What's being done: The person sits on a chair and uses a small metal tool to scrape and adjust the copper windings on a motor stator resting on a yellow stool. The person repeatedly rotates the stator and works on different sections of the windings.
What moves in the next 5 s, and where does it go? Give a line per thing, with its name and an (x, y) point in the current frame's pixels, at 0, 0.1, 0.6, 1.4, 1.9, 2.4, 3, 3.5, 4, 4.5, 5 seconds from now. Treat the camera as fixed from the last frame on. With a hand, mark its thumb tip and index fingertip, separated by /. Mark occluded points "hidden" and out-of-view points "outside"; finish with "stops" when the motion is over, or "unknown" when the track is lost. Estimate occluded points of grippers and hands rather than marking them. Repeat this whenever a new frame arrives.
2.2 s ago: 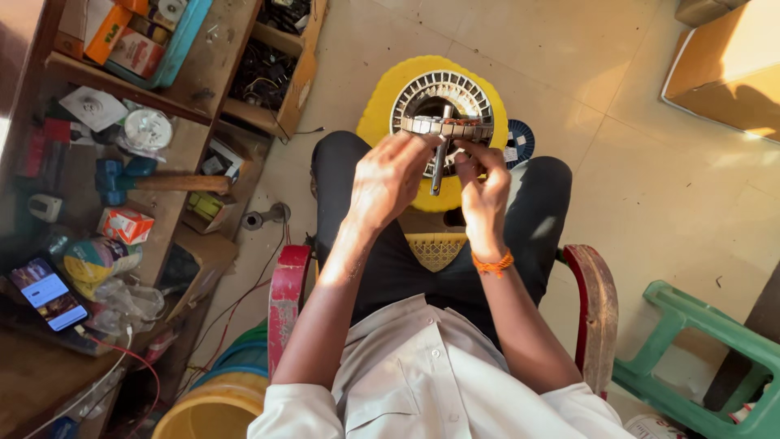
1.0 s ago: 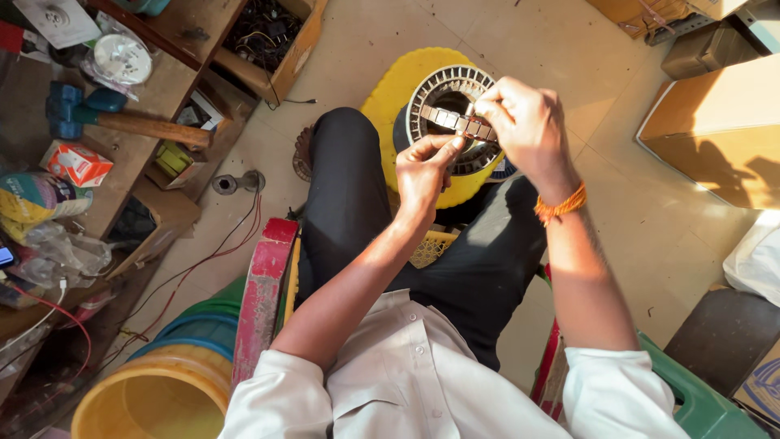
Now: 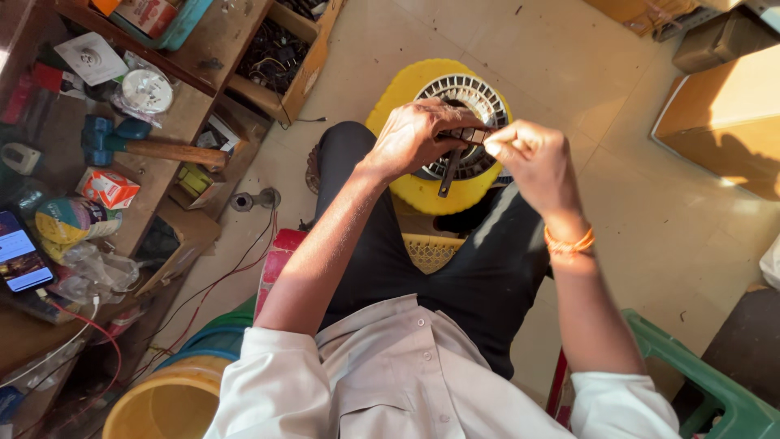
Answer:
small thin winding tool: (491, 144) (495, 143) (477, 161) (474, 173) (469, 122) (499, 102) (493, 141) (469, 168) (492, 177) (486, 110) (512, 101)
left hand: (466, 147)/(483, 118) (467, 150)/(483, 121) (463, 153)/(476, 124) (458, 172)/(452, 151) (456, 154)/(426, 127) (459, 148)/(427, 121) (464, 160)/(479, 132) (469, 157)/(479, 126) (455, 164)/(452, 155) (462, 144)/(461, 153) (467, 139)/(451, 151)
right hand: (491, 145)/(493, 145) (496, 146)/(496, 145) (480, 162)/(479, 159) (477, 172)/(477, 172) (475, 121)/(475, 122) (501, 102)/(502, 101) (493, 144)/(491, 140) (469, 171)/(472, 166) (493, 176)/(495, 173) (490, 110)/(492, 114) (510, 101)/(510, 103)

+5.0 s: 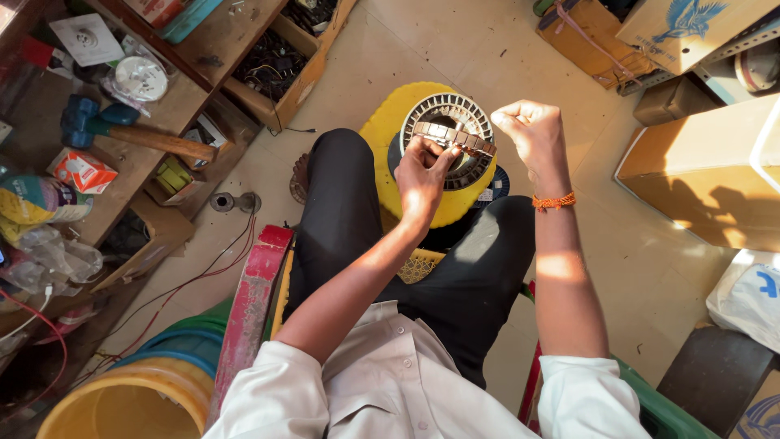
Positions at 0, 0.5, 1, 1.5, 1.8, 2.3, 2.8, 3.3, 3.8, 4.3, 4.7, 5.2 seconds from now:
small thin winding tool: (496, 116) (509, 121) (465, 173) (458, 201) (460, 136) (490, 112) (502, 134) (454, 176) (476, 178) (471, 115) (494, 115) (511, 127)
left hand: (456, 147)/(440, 158) (458, 158)/(469, 125) (454, 156)/(464, 134) (437, 184)/(446, 175) (444, 165)/(441, 163) (453, 145)/(445, 148) (453, 155)/(466, 122) (450, 159)/(466, 137) (445, 169)/(439, 164) (448, 146)/(446, 158) (454, 148)/(438, 157) (457, 164)/(463, 137)
right hand: (495, 116)/(494, 118) (509, 121)/(509, 125) (466, 176)/(467, 173) (458, 202)/(460, 197) (465, 137)/(475, 137) (489, 110)/(494, 107) (506, 138)/(505, 138) (455, 180)/(459, 180) (478, 178)/(483, 178) (478, 115)/(478, 113) (497, 117)/(498, 121) (511, 128)/(513, 131)

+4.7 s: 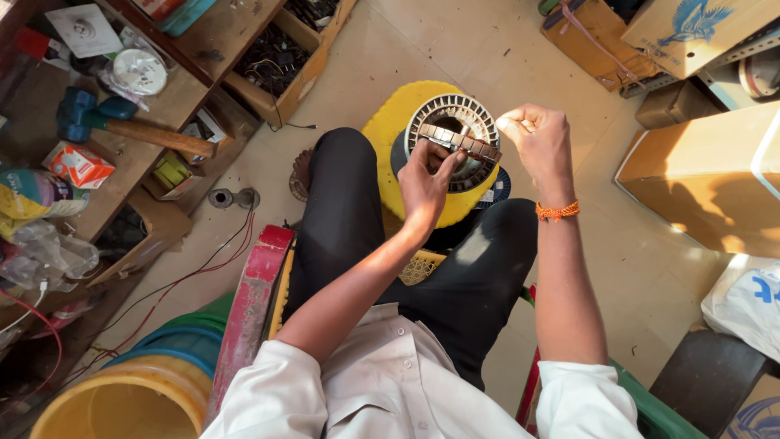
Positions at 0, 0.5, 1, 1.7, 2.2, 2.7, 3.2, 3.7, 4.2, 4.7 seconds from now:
small thin winding tool: (501, 122) (517, 134) (485, 174) (489, 166) (455, 189) (473, 134) (503, 111) (510, 145) (482, 164) (460, 191)
left hand: (460, 153)/(443, 160) (462, 168)/(470, 142) (461, 162)/(472, 138) (466, 163)/(474, 138) (447, 176)/(477, 165) (447, 164)/(442, 165) (465, 148)/(450, 150) (465, 163)/(484, 120) (462, 166)/(483, 137) (440, 178)/(457, 169)
right hand: (504, 124)/(505, 128) (518, 135)/(519, 138) (478, 174)/(482, 176) (484, 170)/(485, 166) (459, 191)/(459, 188) (477, 134)/(481, 136) (505, 111)/(507, 111) (510, 145)/(511, 143) (479, 166)/(481, 167) (460, 193)/(463, 189)

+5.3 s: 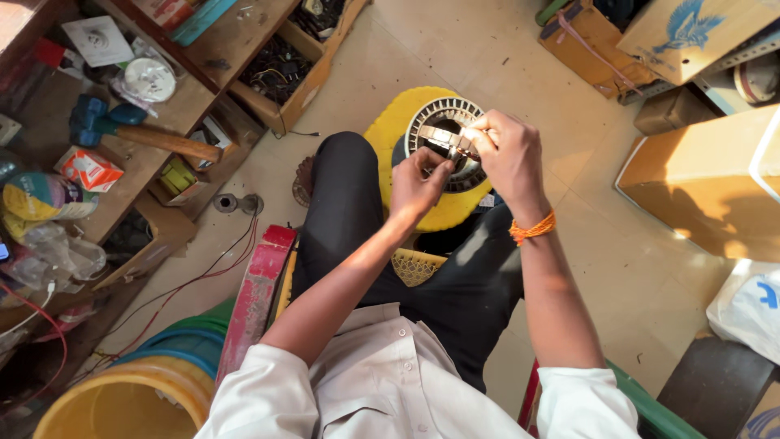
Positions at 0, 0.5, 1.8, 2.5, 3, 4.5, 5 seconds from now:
small thin winding tool: (469, 130) (500, 113) (458, 196) (471, 126) (504, 118) (471, 182) (478, 117)
left hand: (448, 162)/(443, 167) (456, 151)/(444, 152) (428, 185)/(444, 175) (451, 156)/(443, 156) (466, 164)/(482, 130) (450, 174)/(444, 166) (451, 148)/(443, 154)
right hand: (473, 127)/(477, 129) (501, 111)/(506, 113) (457, 196)/(460, 192) (474, 125)/(477, 126) (507, 118)/(515, 124) (471, 183)/(474, 181) (482, 114)/(484, 120)

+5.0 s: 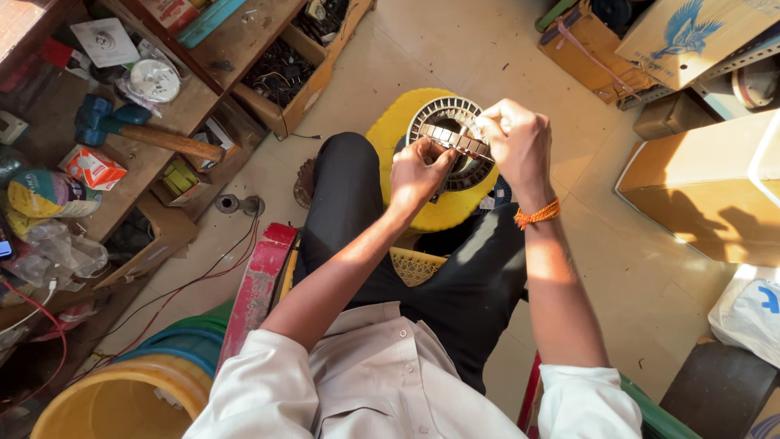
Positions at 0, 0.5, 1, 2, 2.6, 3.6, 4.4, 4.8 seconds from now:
small thin winding tool: (480, 121) (507, 127) (475, 172) (464, 131) (504, 131) (461, 196) (473, 125) (496, 125)
left hand: (453, 152)/(445, 158) (461, 160)/(472, 135) (458, 164)/(473, 142) (448, 158)/(443, 161) (461, 158)/(472, 128) (441, 182)/(451, 170) (453, 145)/(449, 158) (465, 161)/(479, 122)
right hand: (484, 119)/(486, 124) (507, 125)/(509, 128) (475, 173)/(475, 173) (471, 128)/(474, 132) (505, 129)/(504, 131) (460, 194)/(464, 194) (476, 121)/(477, 122) (499, 123)/(499, 128)

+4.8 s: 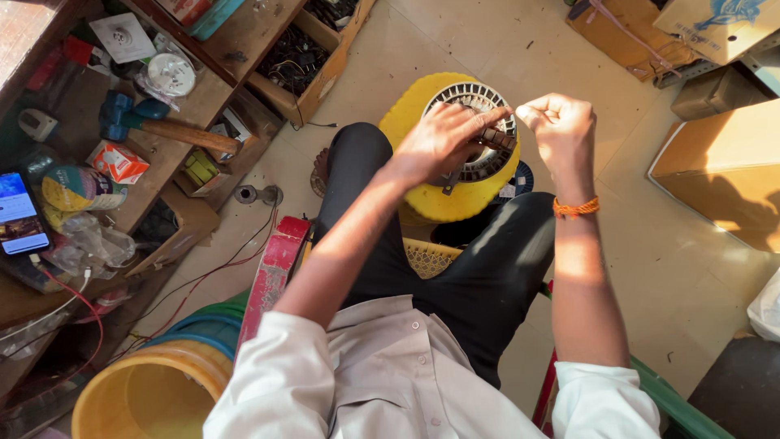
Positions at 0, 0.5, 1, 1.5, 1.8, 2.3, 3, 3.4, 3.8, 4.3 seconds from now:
small thin winding tool: (520, 111) (499, 142) (478, 189) (485, 119) (503, 113) (539, 115) (494, 161) (478, 173) (479, 185) (489, 111)
left hand: (485, 151)/(501, 110) (479, 150)/(500, 123) (460, 174)/(475, 162) (476, 146)/(472, 153) (482, 132)/(475, 147) (484, 150)/(507, 106) (478, 152)/(495, 129) (478, 151)/(499, 126) (460, 174)/(471, 163) (467, 146)/(460, 149)
right hand: (523, 108)/(524, 114) (501, 146)/(500, 145) (477, 189)/(483, 186) (488, 114)/(492, 118) (505, 108)/(507, 113) (538, 114)/(539, 117) (491, 161)/(495, 165) (476, 170)/(479, 174) (479, 187)/(482, 183) (496, 111)/(499, 111)

